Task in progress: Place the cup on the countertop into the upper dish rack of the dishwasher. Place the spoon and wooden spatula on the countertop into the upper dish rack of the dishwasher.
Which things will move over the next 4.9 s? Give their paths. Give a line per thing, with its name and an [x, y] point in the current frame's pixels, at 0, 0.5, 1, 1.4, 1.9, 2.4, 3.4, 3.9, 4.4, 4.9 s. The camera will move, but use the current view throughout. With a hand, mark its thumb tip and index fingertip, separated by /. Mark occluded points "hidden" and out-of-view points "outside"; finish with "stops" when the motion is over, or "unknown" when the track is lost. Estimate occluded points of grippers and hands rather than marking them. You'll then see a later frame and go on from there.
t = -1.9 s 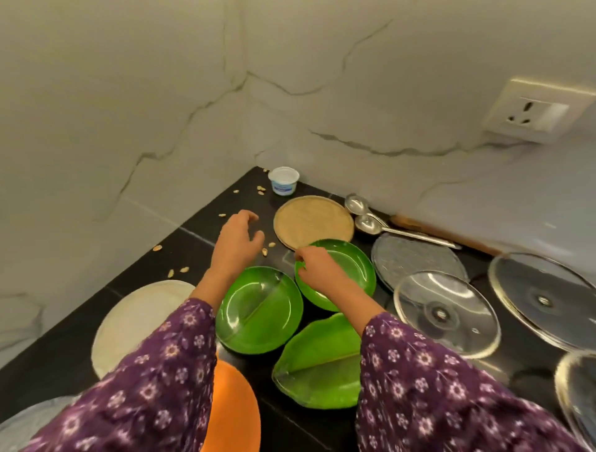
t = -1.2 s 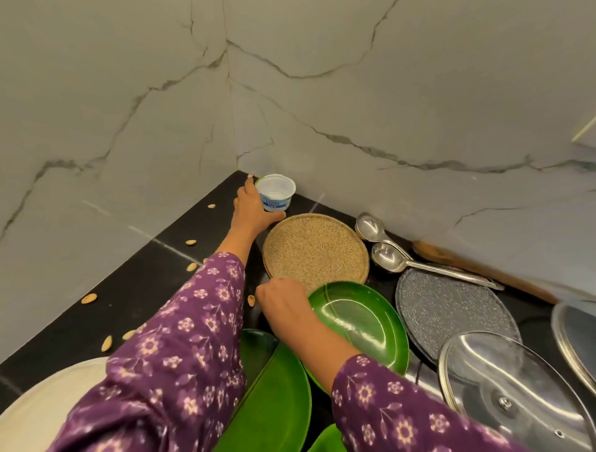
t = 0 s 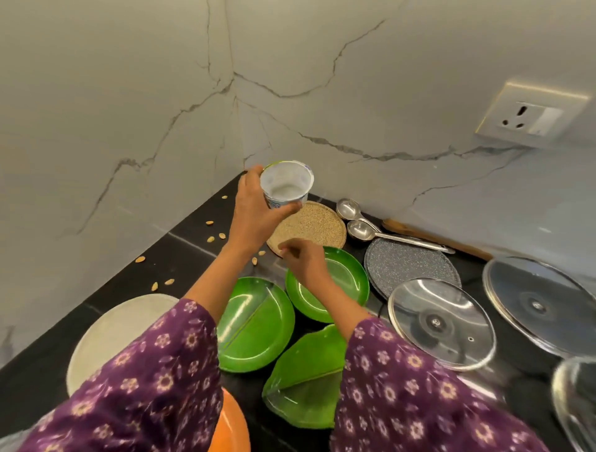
small white plastic cup with blue label: [286, 184] outside hidden hidden outside outside outside hidden hidden hidden
left hand: [301, 204]/[267, 169] outside/[545, 329] unknown
right hand: [287, 254]/[281, 251] outside/[520, 372] outside unknown

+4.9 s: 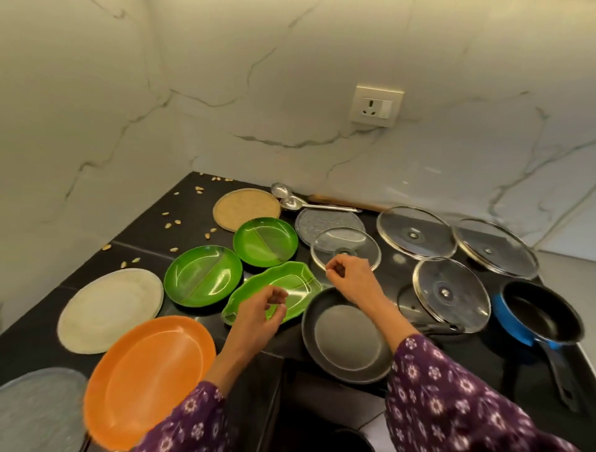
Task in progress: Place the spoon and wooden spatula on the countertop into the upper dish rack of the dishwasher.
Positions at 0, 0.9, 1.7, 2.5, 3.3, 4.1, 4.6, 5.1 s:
steel ladle spoon: [292, 198] [292, 198] [286, 188] [308, 183] outside outside outside outside
left hand: [284, 307]/[288, 299] [235, 227]/[238, 224] [214, 229]/[217, 229] [238, 228]/[241, 222] [575, 387]/[586, 386] outside outside outside
right hand: [330, 272]/[328, 272] [305, 198]/[303, 198] [296, 192]/[292, 193] [310, 182]/[309, 188] outside outside outside outside

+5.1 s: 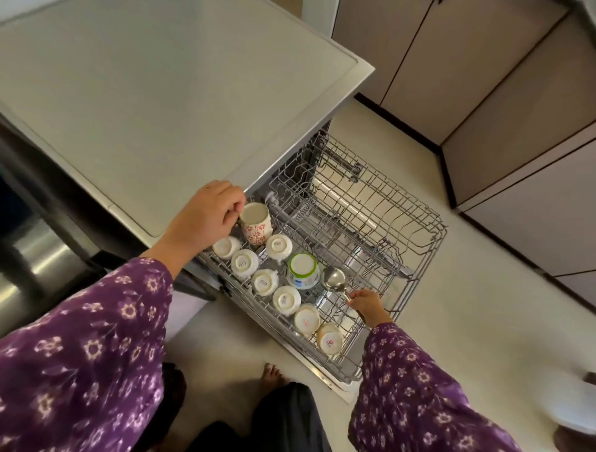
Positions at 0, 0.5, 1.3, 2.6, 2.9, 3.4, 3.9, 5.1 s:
steel ladle spoon: outside outside outside outside outside outside outside [372, 221]
left hand: [232, 210]/[234, 213] [233, 218]/[232, 216] outside unknown
right hand: [348, 305]/[348, 301] [361, 308]/[355, 297] outside outside outside outside unknown

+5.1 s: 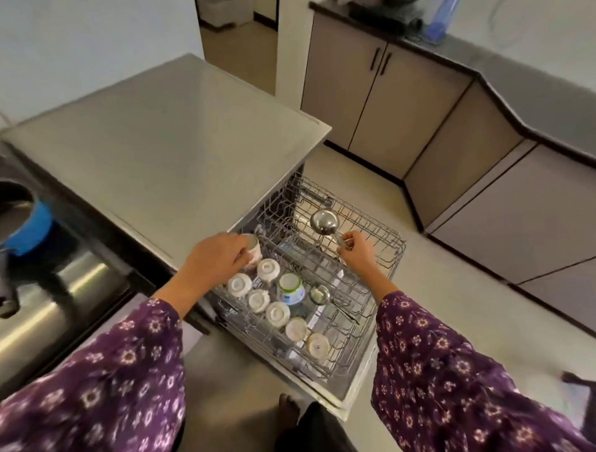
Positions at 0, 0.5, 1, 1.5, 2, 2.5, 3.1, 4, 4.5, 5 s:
steel ladle spoon: [340, 239] [309, 258] [291, 247] [284, 244] hidden hidden hidden hidden hidden hidden
left hand: [251, 251]/[242, 253] [242, 257]/[235, 256] [240, 253]/[235, 254] [239, 251]/[235, 254] [181, 260]/[178, 264] outside outside outside outside outside
right hand: [340, 246]/[343, 241] [320, 266]/[314, 257] [300, 253]/[296, 249] [295, 249]/[290, 243] [211, 259]/[211, 259] outside outside outside outside outside

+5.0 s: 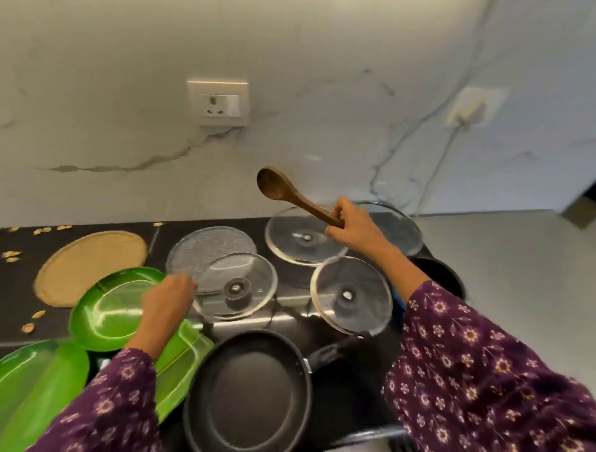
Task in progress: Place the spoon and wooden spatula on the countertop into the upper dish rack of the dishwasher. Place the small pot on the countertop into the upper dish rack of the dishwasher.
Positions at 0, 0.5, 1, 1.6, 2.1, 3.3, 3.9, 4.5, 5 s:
wooden spatula spoon: [312, 208] [590, 312] outside outside outside outside stops
small blue pot with black handle: [438, 278] [438, 278] [438, 278] [438, 278] [438, 278] [438, 278] [427, 290] [472, 262] outside
left hand: [193, 281]/[186, 288] [459, 346]/[442, 349] outside outside outside outside outside [433, 429]/[422, 430] outside/[556, 450]
right hand: [327, 230]/[336, 221] outside outside outside outside outside [453, 336]/[442, 353] [518, 334]/[505, 339] outside

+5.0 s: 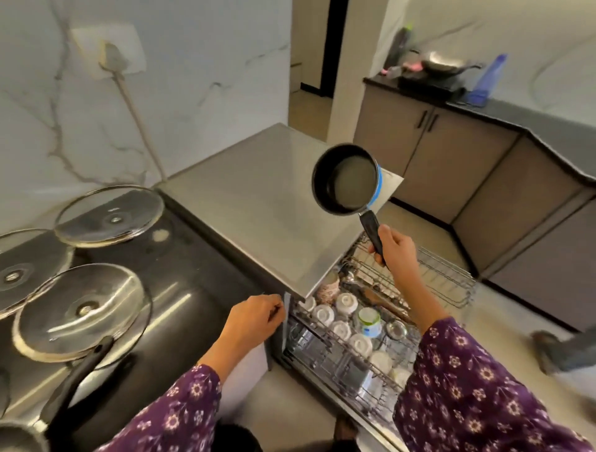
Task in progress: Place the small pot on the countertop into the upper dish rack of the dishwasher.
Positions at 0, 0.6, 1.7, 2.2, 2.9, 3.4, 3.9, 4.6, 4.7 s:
small blue pot with black handle: [347, 180] [420, 243] [364, 257] [356, 261] [358, 257] [362, 253] stops
black frying pan: [17, 440] [17, 440] [17, 440] [17, 440] [17, 440] [17, 440] [17, 440] outside outside
left hand: [284, 306]/[276, 312] [367, 237]/[362, 239] [360, 234]/[361, 236] [359, 234]/[360, 236] [361, 234]/[360, 236] [328, 260]/[328, 256] [133, 419]/[127, 422] outside outside
right hand: [382, 227]/[368, 241] [449, 268]/[445, 272] [402, 272]/[402, 265] [397, 274]/[395, 266] [390, 271]/[392, 261] [355, 254]/[356, 249] [131, 347]/[125, 334] [18, 429]/[24, 400] outside/[5, 389]

